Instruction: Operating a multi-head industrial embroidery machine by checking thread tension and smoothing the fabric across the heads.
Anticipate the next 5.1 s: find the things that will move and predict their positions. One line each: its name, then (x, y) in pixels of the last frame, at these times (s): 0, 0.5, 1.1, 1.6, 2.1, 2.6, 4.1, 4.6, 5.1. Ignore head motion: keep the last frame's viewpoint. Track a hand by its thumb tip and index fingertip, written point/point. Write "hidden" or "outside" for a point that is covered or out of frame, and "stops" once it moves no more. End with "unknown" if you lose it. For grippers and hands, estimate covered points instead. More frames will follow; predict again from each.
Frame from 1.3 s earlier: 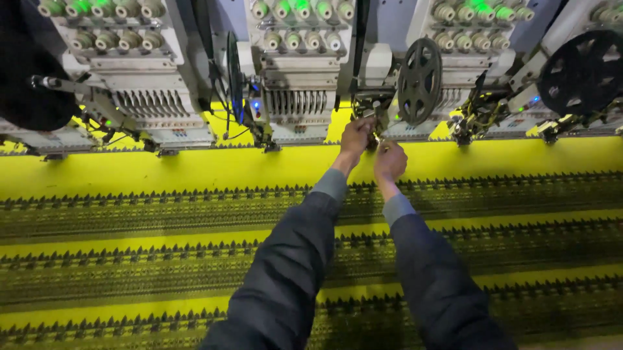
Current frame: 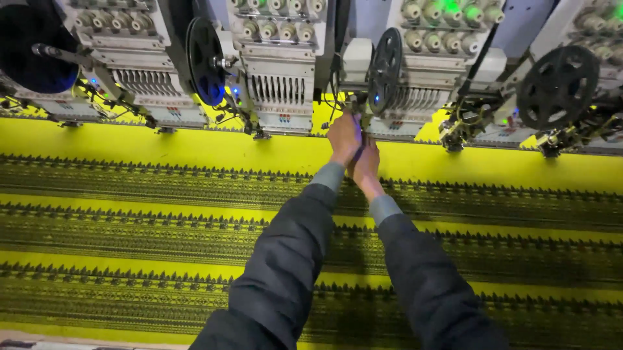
left hand: (361, 115)/(352, 119) (357, 110)/(354, 114) (355, 112)/(353, 117) (358, 116)/(354, 119) (351, 132)/(334, 114) (346, 131)/(327, 117) (337, 113)/(338, 121) (330, 113)/(336, 121) (331, 119)/(327, 121)
right hand: (347, 163)/(357, 134) (346, 150)/(353, 125) (351, 144)/(356, 122) (353, 147)/(358, 127) (347, 165)/(351, 126) (338, 161)/(341, 125) (342, 133)/(340, 134) (343, 130)/(338, 137) (347, 131)/(338, 139)

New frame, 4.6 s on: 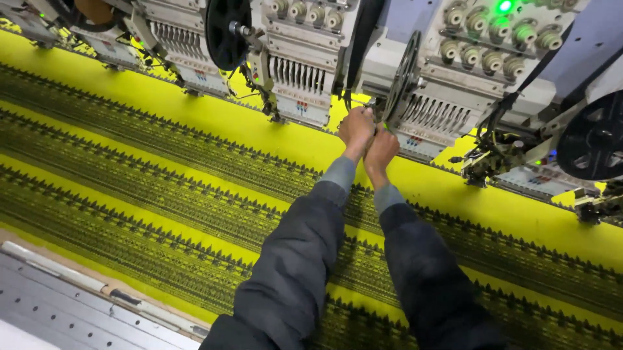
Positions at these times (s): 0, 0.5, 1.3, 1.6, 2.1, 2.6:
left hand: (370, 109)/(373, 119) (369, 115)/(364, 116) (273, 132)/(255, 113) (251, 118)/(234, 103) (243, 86)/(239, 87) (239, 72)/(240, 76)
right hand: (378, 131)/(371, 136) (382, 131)/(371, 138) (258, 165)/(262, 126) (236, 147)/(241, 114) (250, 106)/(255, 99) (254, 97)/(255, 103)

